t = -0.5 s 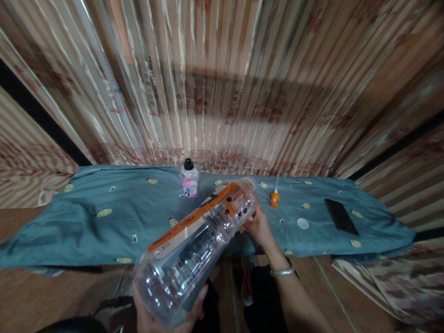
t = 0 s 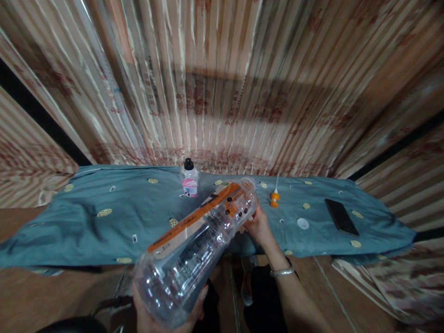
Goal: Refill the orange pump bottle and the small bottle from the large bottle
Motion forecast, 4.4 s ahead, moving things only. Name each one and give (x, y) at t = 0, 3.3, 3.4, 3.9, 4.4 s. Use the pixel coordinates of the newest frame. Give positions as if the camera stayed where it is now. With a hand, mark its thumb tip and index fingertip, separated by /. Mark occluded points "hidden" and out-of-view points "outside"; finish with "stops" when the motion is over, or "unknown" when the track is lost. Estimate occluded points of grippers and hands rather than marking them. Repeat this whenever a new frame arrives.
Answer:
large clear bottle with orange label: (196, 249) hidden hidden (198, 242) (201, 238)

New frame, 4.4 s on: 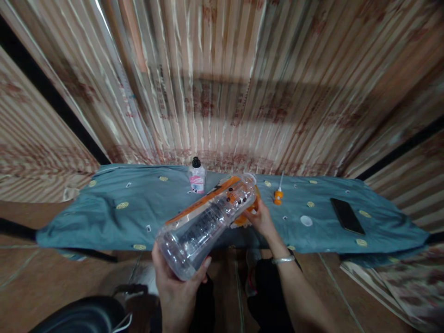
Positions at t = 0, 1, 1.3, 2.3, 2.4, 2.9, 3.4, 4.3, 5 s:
large clear bottle with orange label: (207, 225) (210, 218) (209, 215) (207, 222) stops
left hand: (210, 252)/(170, 234) (203, 253)/(175, 225) (201, 247)/(176, 226) (210, 254)/(177, 237) (210, 253)/(177, 236) (207, 255)/(176, 237) (206, 256)/(174, 238) (207, 256)/(176, 232) (206, 256)/(174, 239)

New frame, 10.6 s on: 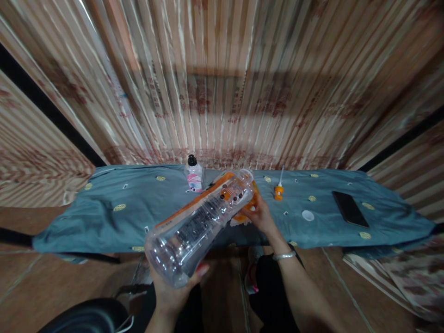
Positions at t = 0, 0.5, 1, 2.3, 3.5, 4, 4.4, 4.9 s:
left hand: (198, 257)/(169, 245) (201, 259)/(167, 235) (203, 257)/(165, 234) (203, 258)/(162, 233) (204, 259)/(168, 236) (203, 258)/(168, 236) (203, 258)/(166, 235) (202, 258)/(163, 235)

